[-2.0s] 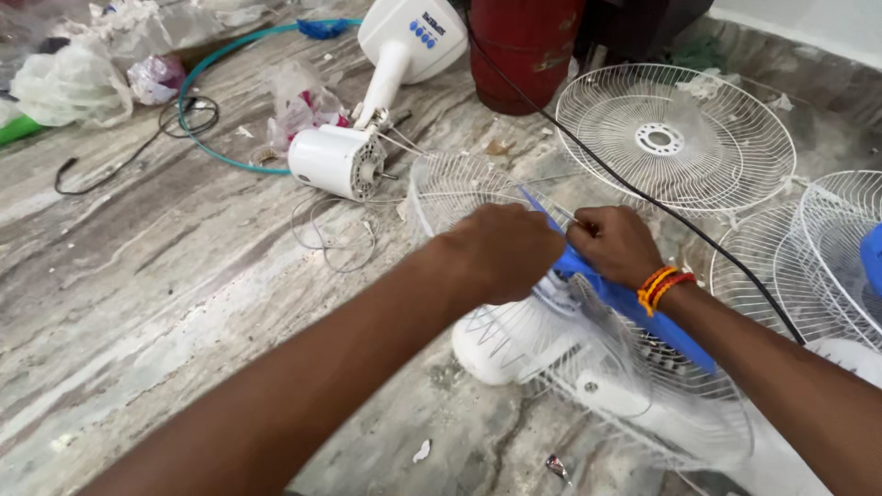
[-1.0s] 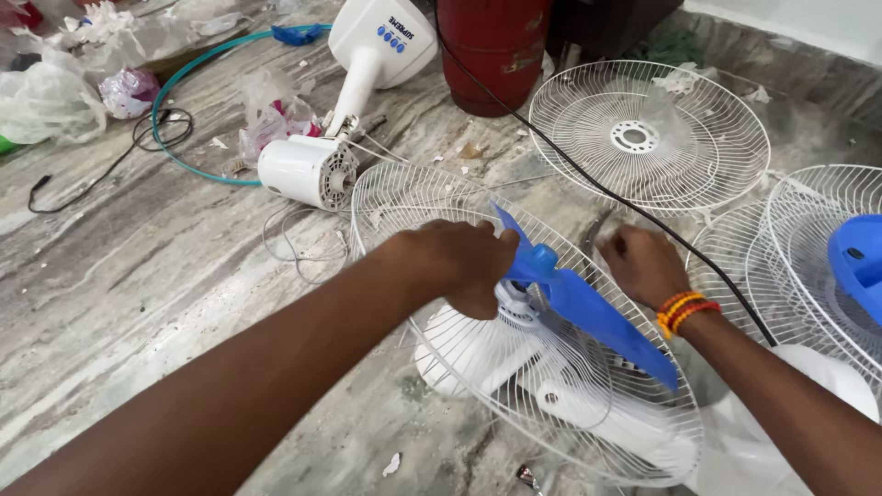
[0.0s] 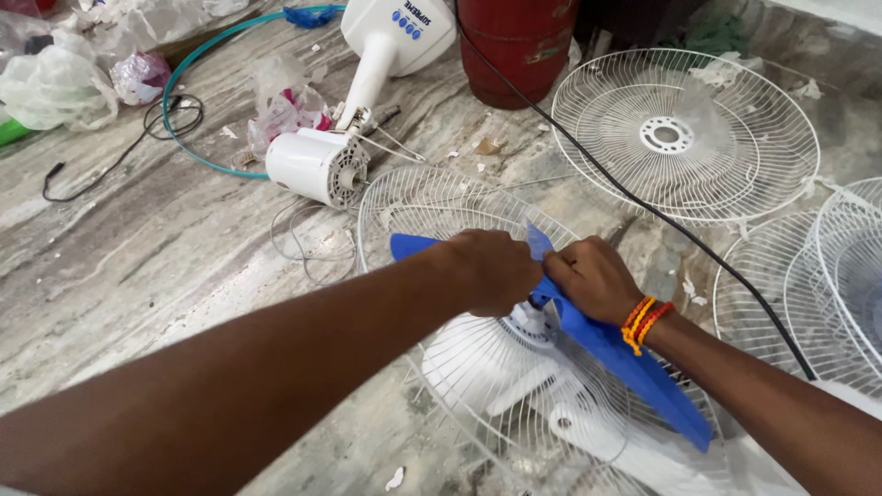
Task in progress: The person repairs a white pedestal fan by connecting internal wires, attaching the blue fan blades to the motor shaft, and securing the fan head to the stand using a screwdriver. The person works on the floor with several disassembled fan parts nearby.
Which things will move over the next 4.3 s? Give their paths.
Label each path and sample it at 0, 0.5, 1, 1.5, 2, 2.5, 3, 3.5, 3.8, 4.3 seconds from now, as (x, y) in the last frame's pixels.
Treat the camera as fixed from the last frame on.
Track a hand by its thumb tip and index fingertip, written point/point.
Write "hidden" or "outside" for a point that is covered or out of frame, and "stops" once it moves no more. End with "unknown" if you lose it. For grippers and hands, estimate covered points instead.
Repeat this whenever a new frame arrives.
white fan with wire rear grille: (526, 358) (513, 345) (513, 346) (517, 365) (501, 341) (480, 350) (506, 390) (498, 366) (489, 363) (472, 359)
blue three-blade fan propeller: (546, 282) (534, 284) (532, 280) (551, 309) (524, 290) (503, 290) (531, 326) (516, 307) (508, 301) (516, 303)
left hand: (506, 301)/(510, 288) (499, 284)/(488, 269) (483, 283)/(481, 272) (507, 304)/(499, 283) (491, 286)/(475, 266) (472, 282)/(481, 263) (488, 327)/(485, 298) (458, 313)/(458, 298) (470, 287)/(459, 275) (467, 285)/(465, 270)
right hand: (547, 256)/(568, 283) (542, 273)/(559, 289) (535, 264)/(565, 289) (533, 268)/(548, 284) (531, 276)/(552, 292) (515, 283)/(538, 296) (514, 279)/(545, 299) (512, 287)/(533, 301) (518, 290)/(535, 302) (523, 281)/(534, 290)

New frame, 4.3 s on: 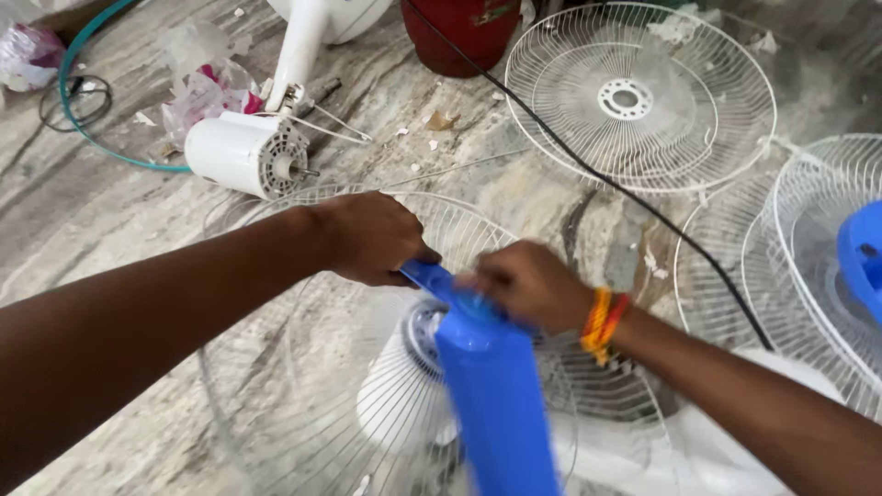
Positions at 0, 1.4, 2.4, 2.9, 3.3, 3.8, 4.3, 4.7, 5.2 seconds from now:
white fan with wire rear grille: (427, 369) outside (438, 466) outside (416, 481) (439, 469) (452, 445) (451, 444) (444, 432)
blue three-blade fan propeller: (471, 303) (457, 431) (460, 366) (445, 387) (445, 378) (462, 363) (474, 338) stops
yellow-handled screwdriver: hidden (560, 477) (592, 487) (504, 406) (511, 408) (572, 409) (567, 391) (565, 389) (544, 371)
left hand: (415, 288)/(413, 270) outside/(421, 468) (338, 350)/(356, 337) (375, 408)/(370, 377) (390, 385)/(384, 353) (433, 410)/(429, 376) (438, 424)/(479, 344) (403, 410)/(471, 360) (391, 376)/(472, 350)
right hand: (476, 279)/(489, 287) outside/(552, 459) outside/(590, 467) (506, 428)/(515, 398) (512, 436)/(537, 406) (578, 436)/(571, 384) (541, 404)/(540, 374) (540, 407)/(530, 380) (528, 393)/(535, 373)

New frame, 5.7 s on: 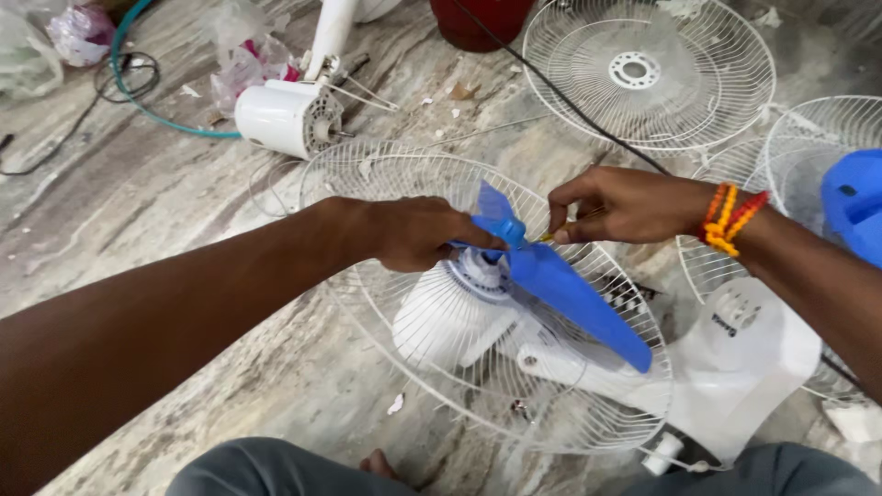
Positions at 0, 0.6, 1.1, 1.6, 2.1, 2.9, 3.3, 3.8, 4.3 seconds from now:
white fan with wire rear grille: (489, 306) (489, 311) (491, 312) (488, 310) (487, 309) (487, 310) (491, 316) (477, 345) (491, 334)
blue three-blade fan propeller: (507, 234) (505, 230) (505, 235) (504, 233) (503, 242) (501, 233) (499, 241) (486, 263) (500, 251)
yellow-handled screwdriver: (554, 236) (542, 268) (564, 271) (555, 237) (551, 249) (552, 277) (575, 317) (557, 400) (560, 351)
left hand: (455, 260)/(509, 252) (461, 254)/(508, 247) (442, 255)/(500, 250) (446, 261)/(507, 249) (454, 266)/(503, 261) (450, 258)/(504, 250) (452, 270)/(499, 253) (426, 218)/(425, 214) (412, 226)/(382, 210)
right hand: (554, 244)/(564, 241) (546, 281)/(548, 274) (564, 280)/(565, 274) (554, 250)/(559, 248) (553, 253)/(559, 259) (540, 285)/(539, 284) (568, 334)/(564, 313) (546, 414)/(537, 391) (569, 377)/(553, 348)

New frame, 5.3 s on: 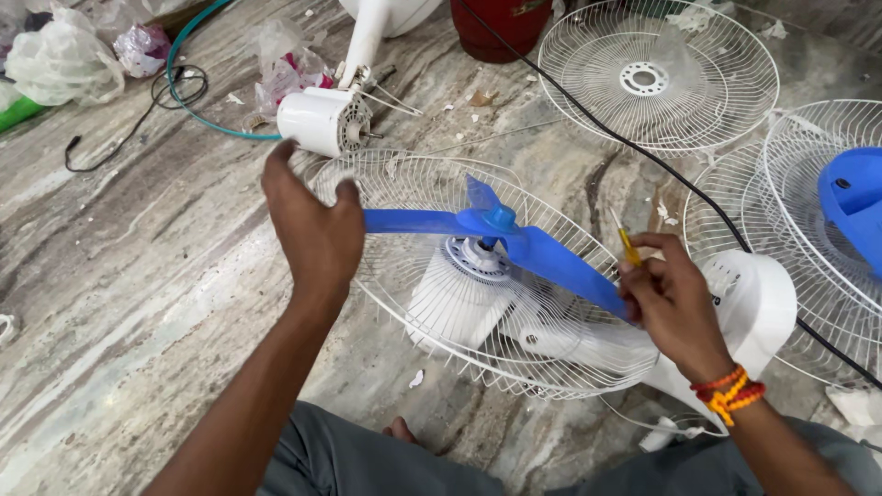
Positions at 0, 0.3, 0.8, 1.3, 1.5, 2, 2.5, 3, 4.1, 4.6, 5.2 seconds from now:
white fan with wire rear grille: (493, 296) (491, 294) (499, 285) (497, 266) (494, 267) (495, 270) (500, 246) (517, 194) (522, 205) (538, 213) (536, 179)
blue three-blade fan propeller: (496, 222) (496, 221) (503, 207) (498, 180) (499, 180) (494, 184) (493, 160) (521, 107) (450, 227) (466, 233) (455, 180)
yellow-handled screwdriver: (628, 247) (760, 293) (780, 270) (759, 238) (756, 234) (757, 226) (769, 193) hidden (703, 255) (593, 265) (618, 264)
left hand: (346, 176)/(287, 135) (337, 194)/(338, 203) (335, 170)/(339, 179) (399, 289)/(415, 280) (525, 320)/(520, 303) (525, 323)/(519, 292) (528, 301)/(525, 287) (537, 251)/(516, 213) (552, 225)/(526, 212) (560, 230)/(573, 219) (597, 217)/(592, 219)
right hand: (625, 268)/(630, 247) (740, 297)/(740, 289) (746, 273)/(758, 252) (738, 239)/(761, 224) (735, 238)/(750, 236) (737, 232)/(748, 246) (747, 203)/(772, 227) (736, 220)/(736, 239) (705, 272)/(710, 274) (596, 274)/(619, 231) (604, 269)/(613, 242)

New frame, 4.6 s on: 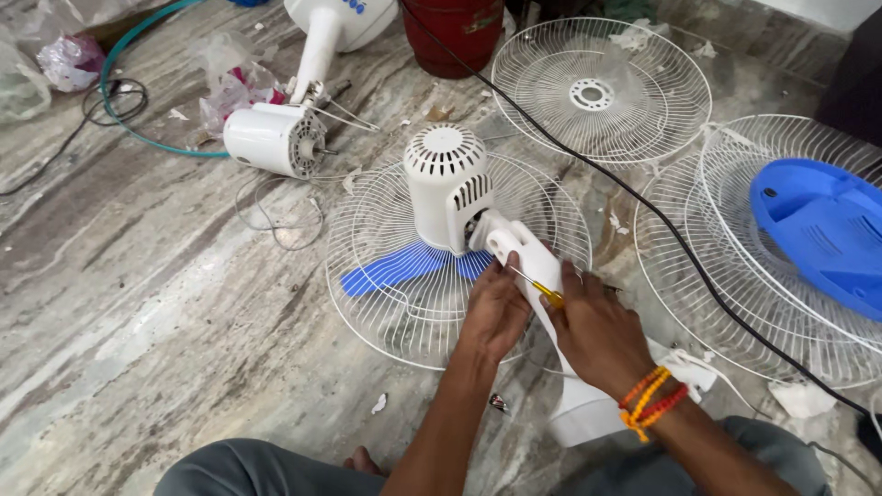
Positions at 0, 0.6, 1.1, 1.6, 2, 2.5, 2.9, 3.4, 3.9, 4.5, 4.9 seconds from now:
white fan with wire rear grille: (489, 241) (485, 208) (537, 198) (560, 195) (536, 225) (549, 233) (568, 237) (559, 244) (575, 247) stops
blue three-blade fan propeller: (418, 263) (404, 211) (453, 160) (485, 154) (447, 188) (468, 182) (486, 186) (471, 203) (490, 198) stops
yellow-handled screwdriver: (544, 292) (569, 290) (602, 294) (606, 292) (590, 329) (607, 336) (662, 304) (644, 290) (646, 286) (649, 285) (637, 281)
left hand: (511, 257)/(524, 244) (546, 243)/(542, 246) (595, 244)/(575, 241) (604, 322)/(608, 264) (571, 378)/(556, 361) (601, 409)/(585, 342) (611, 408)/(591, 365) (622, 411)/(576, 344) (623, 419)/(585, 353) (622, 417)/(589, 367) (626, 413)/(586, 362)
right hand: (548, 302)/(567, 257) (555, 296)/(562, 267) (590, 309)/(590, 269) (589, 312)/(575, 302) (570, 334)/(578, 294) (595, 339)/(592, 309) (643, 307)/(669, 304) (659, 294)/(654, 296) (658, 291)/(660, 286) (655, 285)/(657, 286) (651, 289)/(646, 282)

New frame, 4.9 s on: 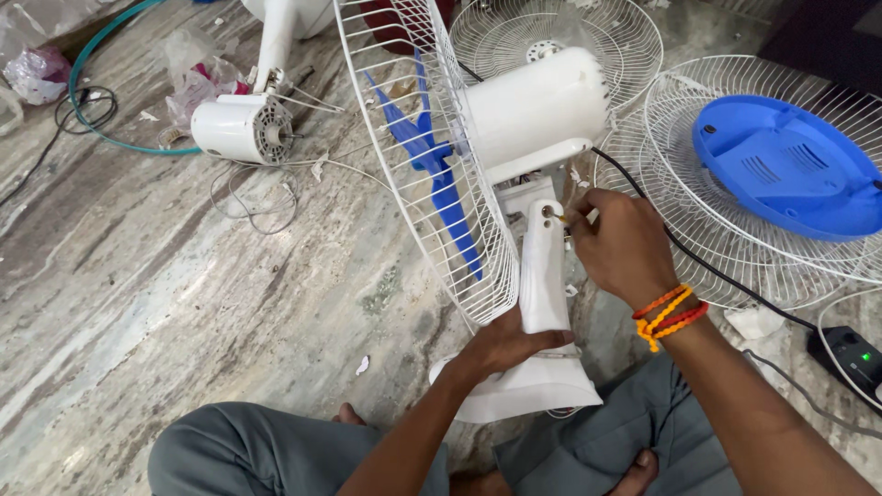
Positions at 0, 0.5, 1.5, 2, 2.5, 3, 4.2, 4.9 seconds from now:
left hand: (568, 341)/(541, 304) (572, 341)/(528, 289) (569, 353)/(541, 302) (572, 347)/(531, 295) (570, 349)/(541, 310) (572, 350)/(531, 300) (576, 348)/(536, 302) (571, 349)/(539, 303)
right hand: (578, 224)/(577, 219) (568, 220)/(578, 219) (576, 232)/(578, 232) (582, 219)/(585, 220) (569, 214)/(583, 227) (586, 218)/(585, 215) (574, 220)/(582, 226) (559, 212)/(574, 201)

